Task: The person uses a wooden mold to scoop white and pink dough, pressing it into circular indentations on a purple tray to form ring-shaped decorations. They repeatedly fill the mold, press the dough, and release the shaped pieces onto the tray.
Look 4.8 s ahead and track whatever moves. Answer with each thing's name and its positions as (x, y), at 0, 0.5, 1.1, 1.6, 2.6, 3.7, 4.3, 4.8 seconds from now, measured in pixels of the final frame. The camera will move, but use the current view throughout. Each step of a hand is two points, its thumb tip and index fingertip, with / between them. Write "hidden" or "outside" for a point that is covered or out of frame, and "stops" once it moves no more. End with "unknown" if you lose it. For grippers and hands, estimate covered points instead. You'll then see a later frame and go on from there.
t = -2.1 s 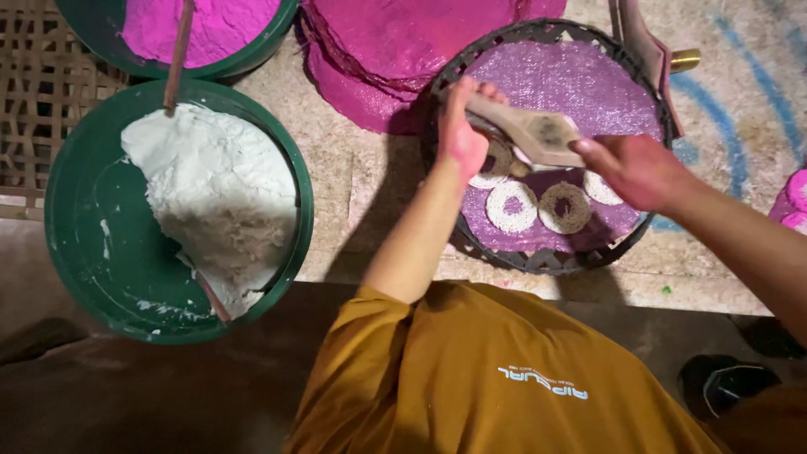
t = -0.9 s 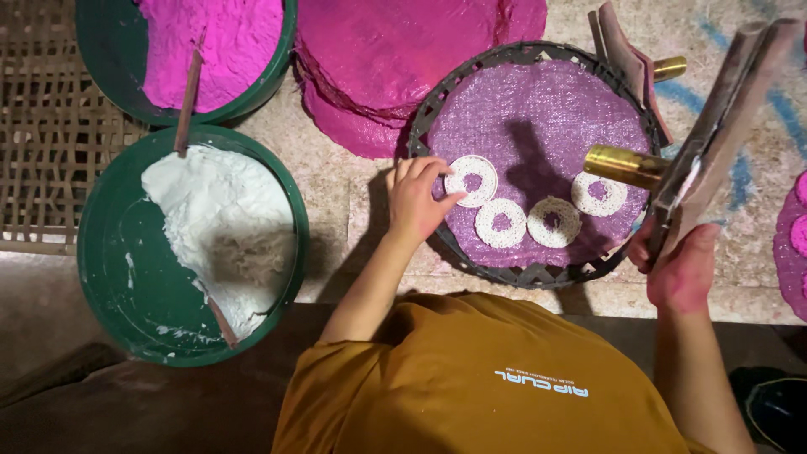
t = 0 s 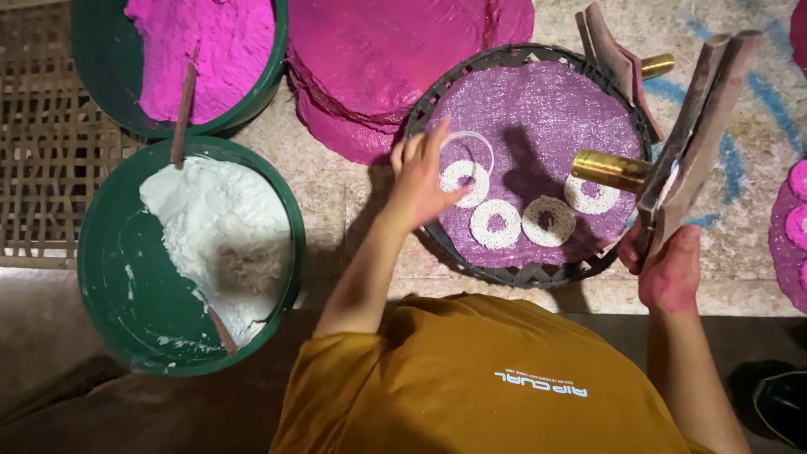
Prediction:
wooden press plunger: (694, 158) (549, 240) (539, 433) (209, 357) (61, 321) (1, 265) outside outside
wooden mold with brass barrel: (653, 179) (526, 273) (471, 415) outside (100, 421) (98, 331) (22, 384) (70, 339)
thin white plastic ring: (465, 159) (454, 136) stops
wooden spatula with white dough: (221, 328) hidden hidden hidden outside (67, 318) (146, 312) (114, 349)
left hand: (469, 191)/(444, 114) (556, 262)/(609, 199) (451, 387)/(465, 362) outside/(199, 426) (140, 421)/(125, 402) (124, 323)/(122, 308) (29, 343)/outside (60, 318)/outside
right hand: (704, 230)/(641, 229) (605, 297)/(646, 243) (564, 437)/(558, 387) (188, 281)/(148, 297) (107, 289)/(31, 292) (156, 288)/(108, 279) (196, 287)/(167, 273) (177, 326)/(147, 313)

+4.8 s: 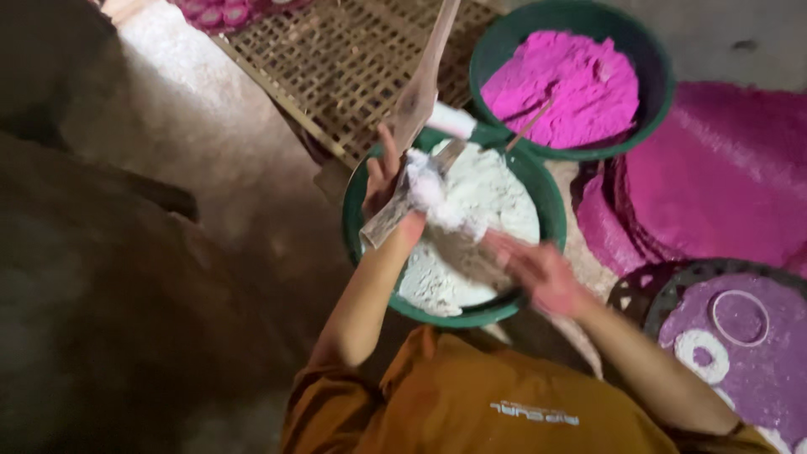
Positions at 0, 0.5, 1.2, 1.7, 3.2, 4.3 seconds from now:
wooden press plunger: (416, 101) (423, 96) (354, 122) (347, 155) (512, 176) (359, 84)
wooden mold with brass barrel: (420, 192) (433, 192) (360, 191) (363, 222) (471, 231) (362, 159)
wooden spatula with white dough: (473, 231) (501, 201) (475, 233) (443, 247) (513, 249) (451, 254)
left hand: (423, 173)/(393, 129) (407, 171)/(391, 129) (391, 197)/(354, 169) (391, 204)/(340, 177) (478, 245)/(481, 199) (394, 164)/(382, 143)
right hand: (494, 251)/(478, 223) (518, 237)/(499, 212) (527, 260)/(497, 239) (462, 260)/(457, 251) (546, 268)/(529, 240) (483, 282)/(463, 251)

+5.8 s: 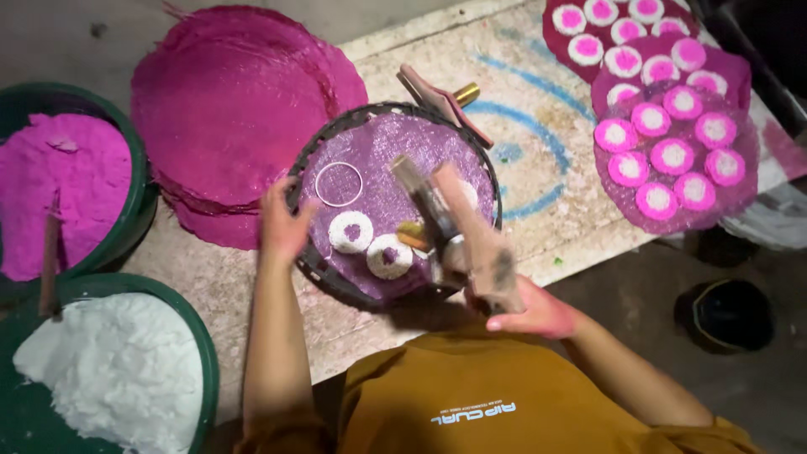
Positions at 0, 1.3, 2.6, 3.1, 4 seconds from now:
wooden press plunger: (489, 259) (425, 220) (333, 197) (362, 195) (509, 146)
wooden mold with brass barrel: (444, 242) (388, 236) (320, 218) (351, 219) (476, 153)
round black tray with purple liner: (396, 202) (375, 192) (376, 202) stops
left hand: (319, 206)/(294, 182) (287, 212)/(302, 180) (219, 179)/(238, 186) (252, 190)/(266, 188) (347, 222)/(313, 163)
right hand: (492, 327)/(473, 284) (453, 250)/(430, 268) (354, 206)/(375, 210) (395, 198)/(421, 212) (530, 176)/(498, 197)

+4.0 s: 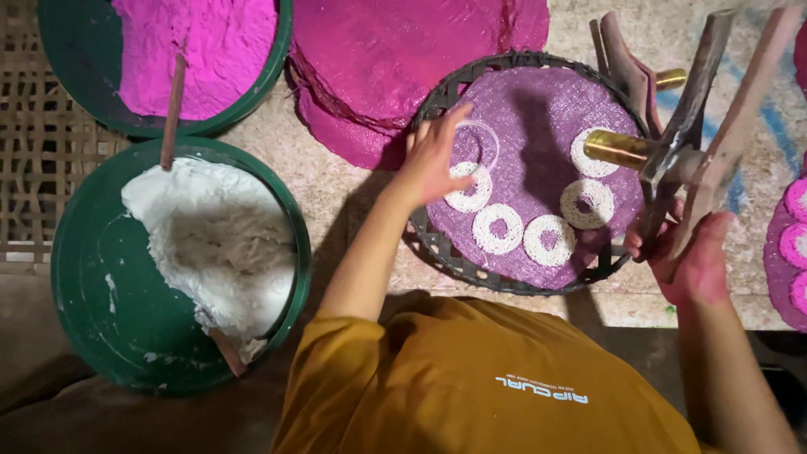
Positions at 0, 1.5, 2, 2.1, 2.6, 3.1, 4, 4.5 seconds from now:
wooden press plunger: (719, 170) (471, 115) (462, 118) (474, 122) (674, 109) (684, 185) (717, 195) (705, 198)
wooden mold with brass barrel: (666, 161) (457, 141) (452, 141) (458, 146) (635, 116) (646, 186) (672, 205) (662, 204)
thin white plastic ring: (472, 146) (450, 145) (450, 145) (453, 145) (466, 145) (470, 144) (455, 150) (454, 146)
left hand: (472, 185)/(464, 108) (383, 69)/(394, 87) (377, 58)/(384, 78) (392, 65)/(398, 86) (487, 172)/(487, 121) (490, 159)/(486, 154) (465, 156)/(456, 121) (452, 148)/(458, 132)
right hand: (735, 218)/(665, 220) (499, 118)/(530, 147) (492, 127)/(508, 150) (501, 129)/(520, 155) (697, 150)/(649, 183) (695, 235)/(641, 223) (715, 255)/(652, 241) (707, 258)/(649, 241)

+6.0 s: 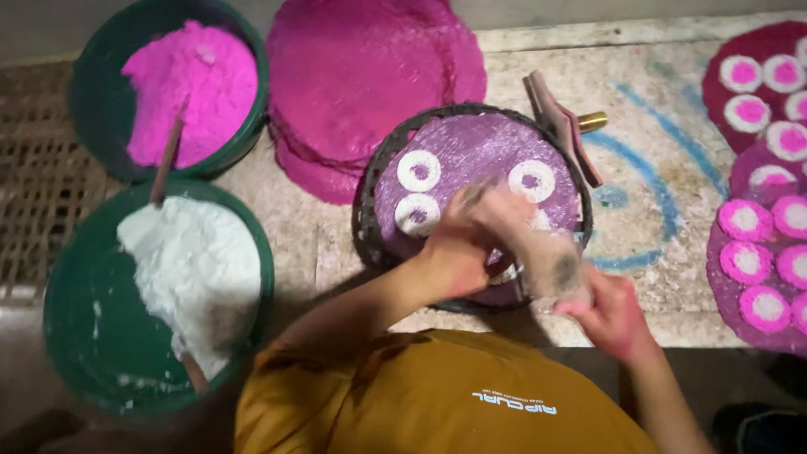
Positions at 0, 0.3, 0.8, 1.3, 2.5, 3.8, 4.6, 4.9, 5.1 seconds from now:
wooden press plunger: (549, 259) (512, 374) (350, 437) outside outside (53, 325) (14, 319) (27, 316) outside
wooden mold with brass barrel: (504, 262) (458, 367) (333, 429) (37, 451) (11, 440) (74, 392) (38, 408) (57, 392) (2, 404)
wooden spatula with white dough: (193, 371) (193, 371) (193, 371) hidden (168, 350) (119, 332) (123, 325) (132, 335) (106, 300)
left hand: (495, 260)/(516, 214) (460, 390)/(500, 337) (302, 429)/(323, 393) (65, 453)/(90, 435) (30, 407)/outside (77, 383)/(32, 359) (57, 375)/outside (79, 379)/(8, 351) (24, 370)/outside
right hand: (556, 304)/(568, 284) (536, 365)/(523, 294) (357, 438)/(381, 406) (8, 305)/outside (150, 367)/(160, 367) (101, 338)/(89, 330) (60, 363)/(73, 351) (77, 382)/(55, 378) (90, 352)/(32, 342)

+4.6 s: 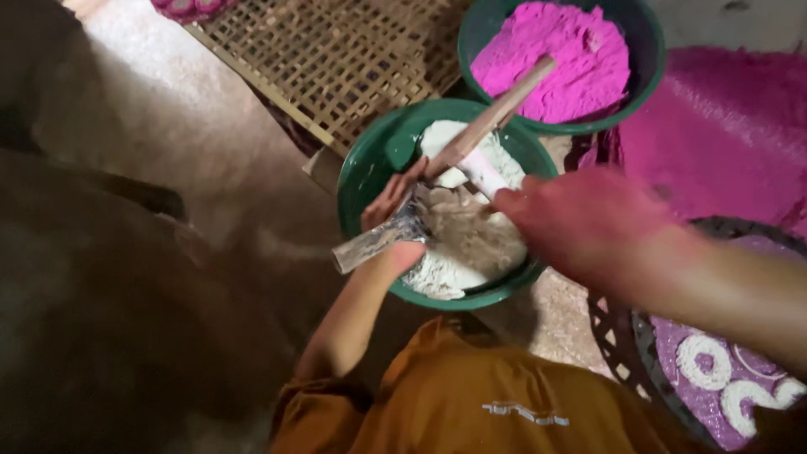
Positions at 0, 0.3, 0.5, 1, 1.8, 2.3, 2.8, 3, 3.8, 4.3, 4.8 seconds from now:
wooden press plunger: (460, 146) (449, 148) (405, 123) (390, 93) (688, 226) outside outside outside outside outside outside
wooden mold with brass barrel: (410, 221) (411, 216) (400, 199) (421, 188) (544, 274) outside outside outside outside outside outside
wooden spatula with white dough: (485, 206) (474, 217) (470, 173) (483, 189) (461, 241) stops
left hand: (437, 208)/(423, 158) (427, 219)/(416, 162) (427, 186)/(398, 144) (432, 182)/(408, 149) (550, 309)/(576, 295) (786, 409)/outside outside outside outside outside outside
right hand: (538, 218)/(526, 213) (514, 239)/(494, 221) (516, 219)/(494, 179) (500, 225)/(489, 195) (726, 216)/(720, 135) outside outside outside outside outside outside

